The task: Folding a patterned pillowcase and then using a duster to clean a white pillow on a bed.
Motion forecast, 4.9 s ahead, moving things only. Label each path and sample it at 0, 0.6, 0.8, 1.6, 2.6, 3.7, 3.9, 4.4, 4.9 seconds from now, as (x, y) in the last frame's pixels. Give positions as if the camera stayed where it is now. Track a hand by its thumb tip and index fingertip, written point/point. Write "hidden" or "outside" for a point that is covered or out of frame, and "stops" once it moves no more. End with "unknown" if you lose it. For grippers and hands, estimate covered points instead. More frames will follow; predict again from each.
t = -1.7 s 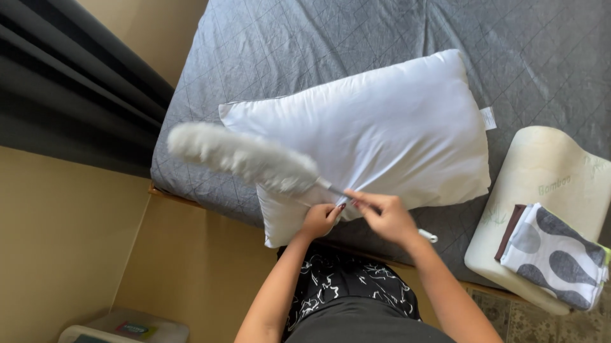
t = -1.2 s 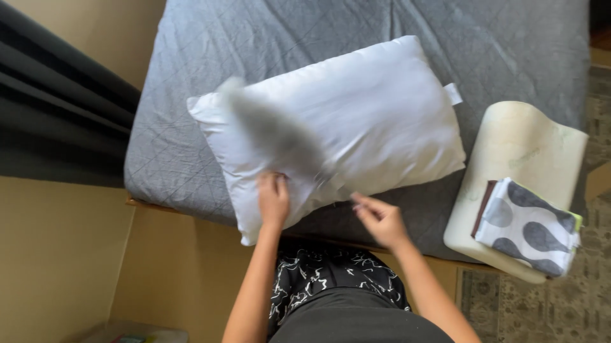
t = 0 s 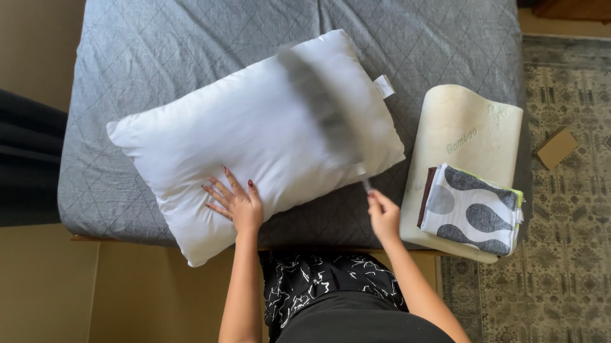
fluffy white duster: (332, 126) (365, 117) (265, 162) (390, 156) (299, 163) (222, 280) (294, 167) (252, 193) (370, 78)
white pillow: (256, 143) (257, 149) (267, 135) (248, 151) (271, 142) (270, 141) (256, 150) stops
left hand: (249, 184)/(225, 170) (231, 157)/(209, 141) (232, 153)/(205, 136) (236, 189)/(216, 172) (216, 254)/(216, 251) (227, 244)/(239, 232) (216, 246)/(238, 228) (233, 224)/(242, 223) (243, 217)/(254, 231)
right hand: (371, 196)/(370, 189) (385, 212)/(387, 199) (340, 232)/(338, 219) (379, 228)/(380, 221) (317, 250)/(315, 235) (304, 268)/(295, 256) (348, 229)/(345, 220) (342, 212)/(336, 197) (388, 156)/(393, 146)

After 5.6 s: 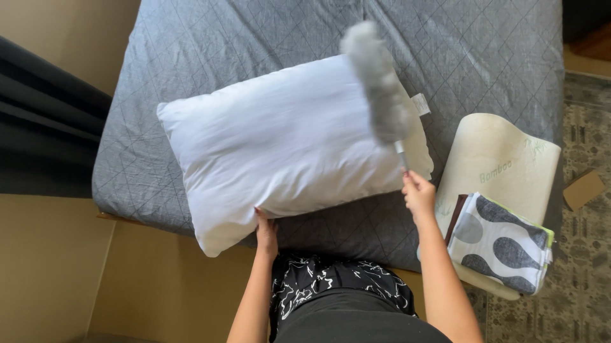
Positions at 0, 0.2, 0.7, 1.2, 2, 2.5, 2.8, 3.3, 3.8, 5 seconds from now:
fluffy white duster: (385, 103) (433, 103) (445, 129) (305, 166) (514, 126) (243, 185) (240, 227) (361, 134) (306, 177) (361, 98)
white pillow: (294, 148) (295, 148) (287, 140) (127, 165) (272, 147) (268, 141) (257, 146) (262, 142) (271, 140) (269, 145)
left hand: (260, 212)/(262, 207) (237, 210)/(247, 200) (202, 198)/(196, 196) (205, 106)/(185, 116) (330, 189)/(320, 149) (205, 215)/(173, 227) (197, 236)/(211, 235) (234, 251)/(245, 258) (207, 262)/(211, 256) (230, 266)/(243, 270)
right hand: (399, 177)/(399, 170) (416, 171)/(413, 169) (419, 179)/(418, 182) (351, 211)/(349, 207) (469, 207)/(469, 199) (327, 235)/(326, 230) (322, 234)/(323, 234) (375, 210)/(373, 212) (368, 220)/(369, 220) (377, 174)/(372, 177)

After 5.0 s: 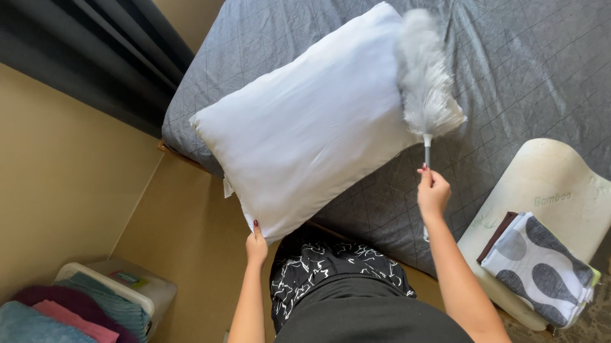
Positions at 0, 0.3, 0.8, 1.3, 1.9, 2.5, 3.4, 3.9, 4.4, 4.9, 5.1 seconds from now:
fluffy white duster: (426, 93) (273, 162) (406, 93) (248, 213) (396, 94) (437, 74) (473, 122) (317, 99) (425, 59) (327, 87) (359, 63)
white pillow: (320, 122) (330, 118) (324, 125) (323, 119) (317, 125) (308, 115) (300, 110) (308, 120) stops
left hand: (256, 222)/(264, 232) (258, 220)/(265, 226) (261, 223)/(267, 236) (261, 227)/(268, 234) (268, 214)/(237, 209) (299, 203)/(254, 179) (298, 174)/(265, 150) (317, 174)/(317, 155) (318, 181)/(320, 161) stops
right hand: (420, 170)/(414, 173) (335, 206)/(334, 206) (424, 159)/(416, 165) (312, 212)/(313, 214) (402, 164)/(395, 176) (422, 141)/(409, 152) (451, 178)/(433, 177) (372, 171)/(370, 166) (431, 125)/(432, 122) (382, 133)/(376, 127) (386, 123)/(387, 124)

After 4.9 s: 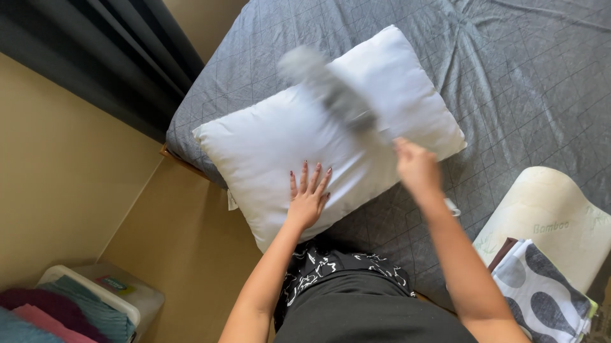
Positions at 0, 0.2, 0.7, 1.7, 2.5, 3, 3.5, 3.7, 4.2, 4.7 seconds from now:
fluffy white duster: (344, 103) (378, 83) (370, 80) (241, 152) (242, 174) (171, 176) (302, 113) (375, 127) (415, 116) (397, 117)
left hand: (328, 195)/(328, 171) (326, 196)/(327, 172) (329, 198)/(321, 172) (262, 203)/(272, 205) (265, 220)/(279, 221) (243, 222)/(254, 221) (325, 178)/(313, 161) (313, 187)/(296, 161) stops
right hand: (395, 153)/(390, 146) (401, 144)/(401, 144) (385, 150)/(387, 135) (331, 209)/(325, 197) (342, 218)/(332, 211) (325, 225)/(319, 212) (360, 206)/(353, 207) (414, 212)/(404, 218) (401, 211)/(397, 211) (411, 202)/(405, 206)

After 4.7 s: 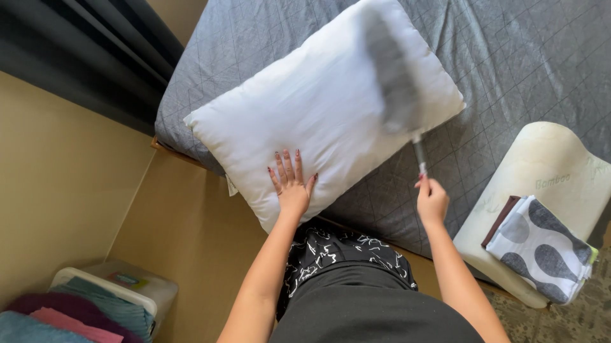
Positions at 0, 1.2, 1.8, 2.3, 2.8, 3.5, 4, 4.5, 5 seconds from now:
fluffy white duster: (399, 91) (303, 126) (452, 76) (471, 140) (479, 101) (499, 78) (464, 110) (397, 123) (269, 162)
white pillow: (323, 112) (323, 112) (323, 112) (331, 120) (330, 142) (316, 142) (319, 138) stops
left hand: (316, 175)/(296, 152) (320, 178)/(300, 157) (332, 193)/(325, 184) (351, 170)/(354, 170) (318, 216)/(323, 223) (313, 222)/(317, 236) (320, 218)/(325, 226) (329, 220)/(335, 229) (317, 218)/(328, 204)
right hand: (420, 179)/(414, 183) (372, 189)/(370, 185) (442, 164)/(437, 169) (454, 208)/(454, 223) (467, 197)/(450, 218) (461, 170)/(448, 192) (438, 198)/(426, 219) (411, 207)/(406, 222) (340, 220)/(344, 232)

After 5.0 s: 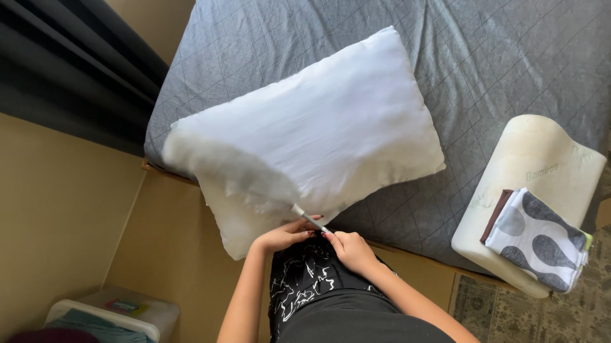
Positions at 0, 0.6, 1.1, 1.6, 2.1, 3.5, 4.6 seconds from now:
fluffy white duster: (256, 181) (334, 114) (260, 152) (165, 245) (299, 208) (326, 217) (389, 206)
white pillow: (310, 138) (310, 138) (310, 138) (310, 138) (310, 138) (309, 154) (305, 162)
left hand: (309, 233)/(319, 217) (342, 204)/(352, 202) (279, 214)/(284, 209) (223, 260)/(230, 257) (359, 280)/(360, 273) (234, 270)/(234, 263) (227, 279)/(235, 281)
right hand: (332, 232)/(336, 243) (339, 229)/(335, 225) (319, 235)/(317, 237) (327, 250)/(325, 252) (366, 283)/(351, 277) (346, 299)/(346, 301) (373, 275)/(367, 287)

